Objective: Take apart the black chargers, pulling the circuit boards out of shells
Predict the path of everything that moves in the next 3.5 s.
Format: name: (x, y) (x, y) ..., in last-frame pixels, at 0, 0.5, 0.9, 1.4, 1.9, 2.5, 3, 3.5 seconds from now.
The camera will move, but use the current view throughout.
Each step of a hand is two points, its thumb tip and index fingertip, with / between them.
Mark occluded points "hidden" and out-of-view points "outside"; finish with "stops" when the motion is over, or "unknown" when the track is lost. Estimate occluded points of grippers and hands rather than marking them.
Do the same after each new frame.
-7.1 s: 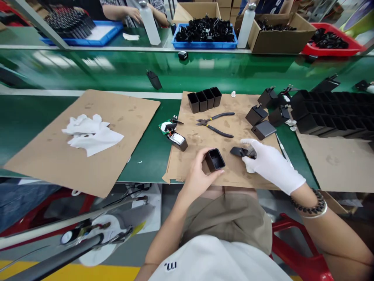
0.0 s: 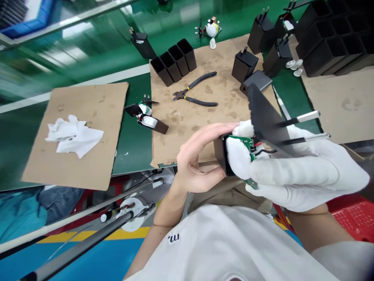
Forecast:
black charger shell: hidden (223, 154) (223, 153) (221, 137) (216, 129) (214, 127) (212, 125) (230, 113)
circuit board with plug cap: (212, 29) (212, 29) (212, 29) (212, 29) (212, 29) (212, 29) (212, 29) (122, 44)

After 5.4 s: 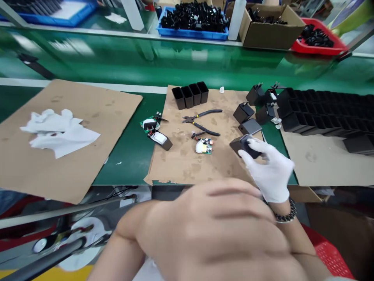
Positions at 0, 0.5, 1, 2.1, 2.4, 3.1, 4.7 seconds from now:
black charger shell: (243, 147) (240, 146) (246, 146) (243, 89) (224, 79) (223, 71) (136, 82)
circuit board with plug cap: (204, 146) (204, 146) (204, 146) (204, 146) (204, 146) (204, 146) (212, 155)
right hand: (239, 150)/(243, 142) (239, 158)/(239, 150) (242, 159)/(244, 146) (246, 94)/(249, 83) (224, 74)/(225, 72) (202, 79)/(206, 78) (210, 159)/(206, 145)

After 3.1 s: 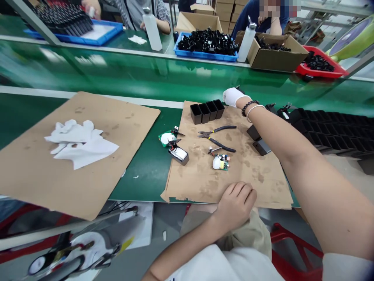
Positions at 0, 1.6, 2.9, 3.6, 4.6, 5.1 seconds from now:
black charger shell: (238, 91) (178, 110) stops
black charger shell: (219, 108) hidden (234, 179) (245, 188) (247, 192) (244, 188)
circuit board with plug cap: (220, 162) (228, 172) (276, 176) (282, 202) (276, 203) (273, 199)
right hand: (216, 97)/(219, 96) (226, 176)/(221, 160) (285, 172)/(273, 165) (272, 209)/(297, 208) (272, 215)/(279, 208) (268, 207)/(270, 215)

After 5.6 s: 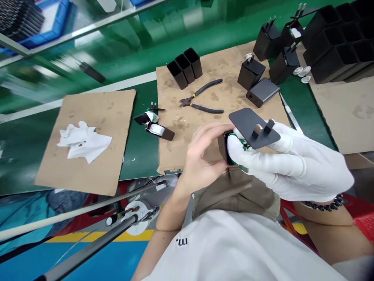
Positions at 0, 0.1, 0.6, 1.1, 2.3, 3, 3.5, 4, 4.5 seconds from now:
black charger shell: hidden hidden (222, 158) (211, 143) hidden (222, 128) (239, 121) (238, 129) hidden
circuit board with plug cap: (237, 149) (236, 148) (235, 156) (233, 142) hidden hidden hidden hidden hidden
left hand: (234, 155)/(236, 130) (233, 156)/(235, 131) (240, 180)/(235, 144) (236, 154)/(227, 132) (212, 145)/(204, 129) (231, 130)/(233, 123) (214, 132)/(217, 124) (220, 134)/(229, 125) (234, 129)/(217, 103)
right hand: (244, 160)/(230, 159) (243, 159)/(230, 158) (255, 142)/(248, 125) (239, 140)/(235, 129) unknown

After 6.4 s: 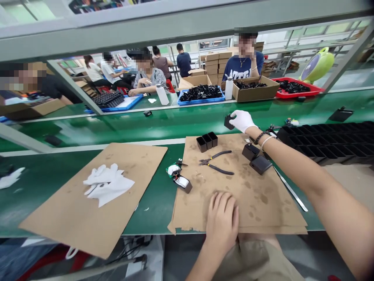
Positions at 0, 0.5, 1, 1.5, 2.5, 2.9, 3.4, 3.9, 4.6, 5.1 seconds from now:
black charger shell: (230, 122) (220, 122) (204, 123) stops
black charger shell: (213, 139) (213, 139) (223, 204) (226, 206) (224, 207) (224, 205) (224, 203) (225, 202) (225, 192) (226, 197)
circuit board with plug cap: (293, 123) (293, 123) (293, 123) (269, 123) (258, 198) (260, 192) (256, 191) (255, 191) (275, 191) hidden
left hand: (233, 206)/(238, 201) (233, 208)/(238, 202) (227, 208)/(212, 187) (225, 209)/(219, 191) (229, 213)/(222, 194) (230, 211)/(221, 192) (230, 209)/(221, 191) (229, 209)/(221, 191) (235, 206)/(219, 183) (245, 219)/(224, 187)
right hand: (228, 122)/(229, 119) (219, 139)/(205, 126) (228, 205)/(201, 184) (256, 120)/(257, 120) (264, 204)/(245, 191) (258, 196)/(250, 193) (259, 197)/(257, 198) (256, 197)/(256, 198) (278, 185)/(260, 172) unknown

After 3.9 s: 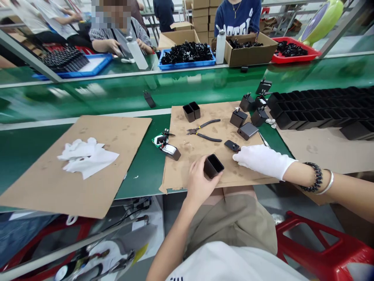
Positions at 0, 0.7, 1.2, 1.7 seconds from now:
black charger shell: (213, 166) (213, 157) (215, 160) (217, 168)
circuit board with plug cap: (241, 155) (260, 150) hidden hidden
left hand: (217, 171)/(209, 156) (222, 167)/(208, 148) (230, 176)/(212, 153) (229, 179)/(217, 158)
right hand: (242, 159)/(241, 161) (263, 141)/(247, 133) unknown

